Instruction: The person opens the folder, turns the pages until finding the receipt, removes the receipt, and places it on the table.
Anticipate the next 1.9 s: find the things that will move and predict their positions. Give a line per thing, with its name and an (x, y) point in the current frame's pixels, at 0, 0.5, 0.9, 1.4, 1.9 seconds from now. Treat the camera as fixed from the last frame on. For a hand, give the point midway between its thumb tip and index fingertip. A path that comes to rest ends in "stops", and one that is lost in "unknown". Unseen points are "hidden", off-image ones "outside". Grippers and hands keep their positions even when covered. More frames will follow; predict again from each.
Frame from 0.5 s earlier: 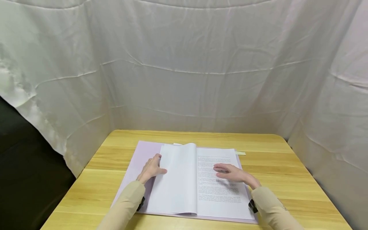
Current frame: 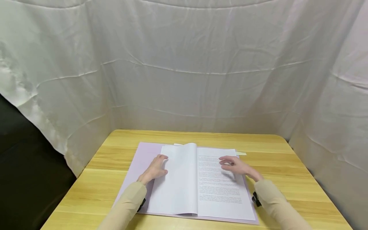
left hand: (169, 165) (172, 167) (175, 171) (175, 172) unknown
right hand: (221, 163) (227, 155) (228, 152) (232, 146) (232, 144)

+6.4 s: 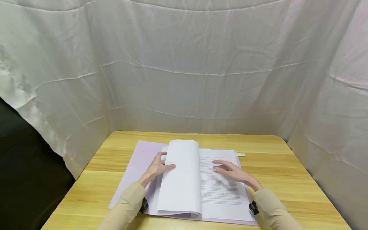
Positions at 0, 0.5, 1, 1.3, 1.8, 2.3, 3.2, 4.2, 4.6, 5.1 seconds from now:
white printed page: (181, 177) (176, 180) (174, 183) stops
white printed page: (222, 184) (222, 184) (222, 184) (222, 184) (222, 184) (222, 184) (220, 182) (219, 178) (216, 176) (212, 174)
left hand: (172, 159) (167, 162) (165, 163) (166, 163) (170, 167) (173, 169) (174, 172) (175, 166) (175, 164) (176, 160)
right hand: (215, 166) (216, 171) (218, 169) (222, 162) (226, 156) (227, 151) (231, 150) (228, 150) (223, 150) (220, 146)

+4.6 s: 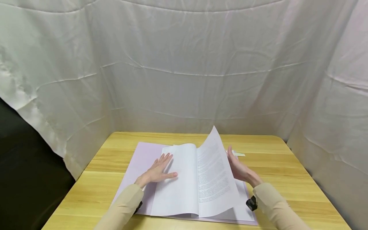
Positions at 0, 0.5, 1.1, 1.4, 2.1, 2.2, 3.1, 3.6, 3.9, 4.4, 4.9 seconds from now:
white printed page: (216, 176) (212, 174) (203, 172) (199, 170) (187, 173) (187, 174) (179, 178) (176, 180) stops
white printed page: (240, 208) (240, 208) (240, 208) (240, 208) (240, 208) (240, 208) (240, 208) (240, 208) (240, 208) (240, 208) (221, 181)
left hand: (175, 164) (176, 160) (179, 154) (180, 152) (180, 152) (179, 152) (167, 159) (165, 161) (165, 163) stops
right hand: (222, 150) (220, 146) (216, 145) (215, 146) (212, 148) (213, 149) (224, 153) (227, 152) (228, 152) (230, 152) (231, 148)

